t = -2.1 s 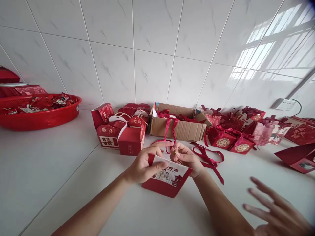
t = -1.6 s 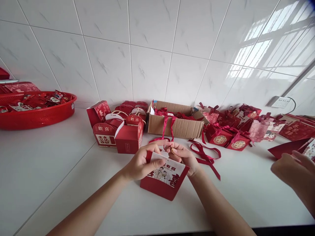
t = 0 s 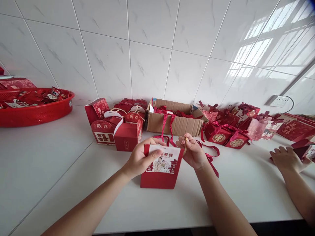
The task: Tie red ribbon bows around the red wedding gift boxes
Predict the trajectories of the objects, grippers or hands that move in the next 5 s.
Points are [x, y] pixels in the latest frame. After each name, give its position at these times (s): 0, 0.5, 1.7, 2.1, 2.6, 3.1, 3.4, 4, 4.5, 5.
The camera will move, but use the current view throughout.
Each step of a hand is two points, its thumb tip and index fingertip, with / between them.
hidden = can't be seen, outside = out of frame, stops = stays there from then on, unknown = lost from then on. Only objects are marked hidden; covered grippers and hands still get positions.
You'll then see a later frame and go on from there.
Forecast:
red triangular gift box with printed white card: [161, 167] [159, 161] [163, 161] [169, 160] [168, 163] [169, 164] [167, 163] [167, 163] [168, 163] [170, 159]
gold handle strap: [186, 146] [168, 158] [161, 165] [162, 147] [157, 142] [156, 164] [153, 163] [155, 163] [153, 164] [158, 172]
left hand: [162, 150]/[158, 153] [161, 147]/[159, 143] [167, 154]/[156, 143] [158, 150]/[150, 154] [155, 134]/[149, 119] [165, 161]/[167, 162] [163, 159]/[165, 160] [166, 159]/[169, 161] [165, 161]/[167, 161] [162, 170]/[171, 166]
right hand: [186, 141]/[186, 138] [169, 149]/[168, 148] [168, 146]/[176, 145] [174, 146]/[183, 146] [172, 168]/[180, 167] [170, 174]/[176, 174] [169, 174]/[175, 173] [169, 174]/[175, 174] [167, 173]/[172, 172] [169, 166]/[176, 166]

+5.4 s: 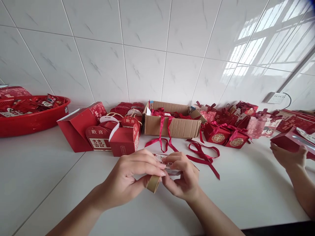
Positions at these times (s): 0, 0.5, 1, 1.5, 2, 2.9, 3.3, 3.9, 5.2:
gold handle strap: [154, 183] [154, 178] [151, 180] [151, 184] [152, 184] [151, 182] [153, 179] [161, 158] [161, 143]
left hand: [158, 178]/[170, 178] [158, 173]/[165, 154] [158, 173]/[163, 161] [158, 177]/[166, 165] [160, 177]/[164, 169] [159, 173]/[158, 173] [159, 168]/[155, 171] [158, 158]/[157, 151] [161, 156]/[159, 147]
right hand: [164, 171]/[170, 172] [165, 171]/[169, 173] [163, 174]/[167, 176] [163, 175]/[166, 179] [163, 176]/[165, 179] [164, 173]/[166, 178] [164, 171]/[167, 172] [166, 162]/[163, 158] [161, 149]/[164, 147]

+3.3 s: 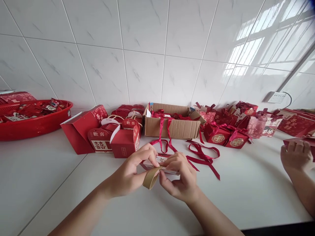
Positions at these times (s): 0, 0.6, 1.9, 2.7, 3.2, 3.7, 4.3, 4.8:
red triangular gift box with printed white card: [162, 164] [163, 167] [161, 168] [160, 167] [222, 131] [257, 157] stops
gold handle strap: [151, 178] [158, 158] [161, 142] [167, 140] [262, 119] [271, 129] [277, 134] [277, 134]
left hand: [158, 168]/[154, 171] [157, 158]/[156, 151] [161, 157]/[159, 148] [159, 157]/[159, 148] [157, 156]/[157, 143] [159, 159]/[160, 148] [100, 125]/[90, 119] [162, 128]/[165, 123]
right hand: [163, 171]/[166, 171] [165, 162]/[162, 158] [159, 150]/[163, 147] [164, 153]/[168, 145] [243, 132]/[243, 135] [250, 145]/[263, 142] [177, 141]/[175, 136] [179, 139]/[174, 135]

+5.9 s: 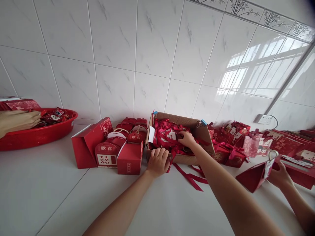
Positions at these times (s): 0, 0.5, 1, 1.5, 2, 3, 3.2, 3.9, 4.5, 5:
cardboard box of ribbons: [179, 138] [179, 139] [177, 139] [177, 139] [177, 138] [177, 139] [177, 139] [183, 145] stops
white printed wedding card: [172, 136] [172, 136] [172, 136] hidden hidden [188, 132] [196, 151] [193, 179] [179, 173] [182, 177]
red looped handle strap: hidden hidden [179, 128] [170, 136] [164, 139] [209, 135] [216, 168] [209, 182] [173, 190] [171, 196]
left hand: [168, 158]/[168, 153] [168, 158]/[168, 153] [168, 158]/[169, 154] [167, 159]/[169, 153] [168, 158]/[169, 154] [169, 156]/[170, 149] [169, 152]/[170, 144] [176, 154]/[177, 154] [166, 178]/[168, 181] [166, 182]/[165, 186]
right hand: [179, 140]/[178, 133] [182, 129]/[180, 129] [177, 121]/[175, 122] [164, 128]/[164, 128] [161, 132]/[160, 131] [206, 126]/[204, 125] [212, 162]/[210, 161] [204, 173]/[198, 171] [170, 176]/[168, 177] [167, 180]/[166, 183]

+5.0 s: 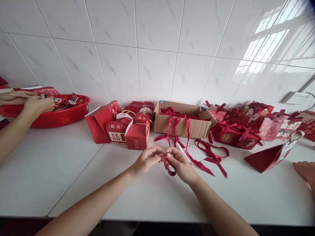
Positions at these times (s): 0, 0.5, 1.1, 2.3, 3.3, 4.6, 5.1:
plain red triangular gift box: [99, 126] [99, 126] [99, 126] [120, 148] [159, 163] [155, 164] [153, 168]
white printed wedding card: [183, 152] [183, 153] [183, 153] [187, 153] hidden [170, 148] [166, 163]
red looped handle strap: [170, 166] [170, 167] [168, 166] [172, 150] hidden hidden hidden
left hand: [165, 155]/[165, 159] [167, 156]/[166, 161] [155, 146]/[155, 146] [116, 131]/[100, 119] [150, 148]/[151, 148] stops
right hand: [167, 153]/[166, 156] [167, 156]/[167, 161] [167, 153]/[165, 155] [172, 148]/[169, 149] [174, 151]/[173, 151] [173, 132]/[173, 134] [170, 148]/[171, 150]

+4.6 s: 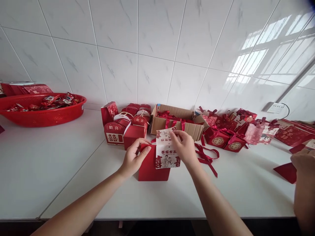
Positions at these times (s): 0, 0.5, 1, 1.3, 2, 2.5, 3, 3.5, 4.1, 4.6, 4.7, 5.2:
plain red triangular gift box: [152, 165] [150, 169] [152, 168] [155, 167] [155, 167] [149, 163] [146, 159] [148, 160] [153, 164] [156, 163] [156, 162] [160, 163]
white printed wedding card: [167, 149] [163, 163] [158, 160] [158, 158] [158, 158] [150, 153] [148, 150] [150, 151] [156, 156] [159, 155] [159, 157] [161, 159]
red looped handle strap: hidden hidden hidden hidden hidden [170, 154] [167, 152] [183, 147] [164, 160] [160, 163] [159, 165] [166, 170]
left hand: [150, 147]/[149, 148] [148, 147]/[149, 148] [151, 151]/[148, 144] [152, 150]/[151, 146] [153, 151]/[151, 148] [148, 146]/[145, 146] [147, 145]/[143, 144] [148, 145]/[145, 146] [154, 156]/[155, 155] [156, 163]/[158, 157] [159, 170]/[159, 158] [160, 169]/[159, 168]
right hand: [171, 133]/[171, 136] [168, 148]/[169, 150] [161, 150]/[162, 151] [165, 148]/[163, 149] [162, 150]/[163, 151] [174, 136]/[168, 136] [164, 151]/[167, 151] [183, 140]/[183, 140] [164, 156]/[164, 159] [163, 158]/[161, 160] [162, 159]/[164, 157] [179, 168]/[178, 157]

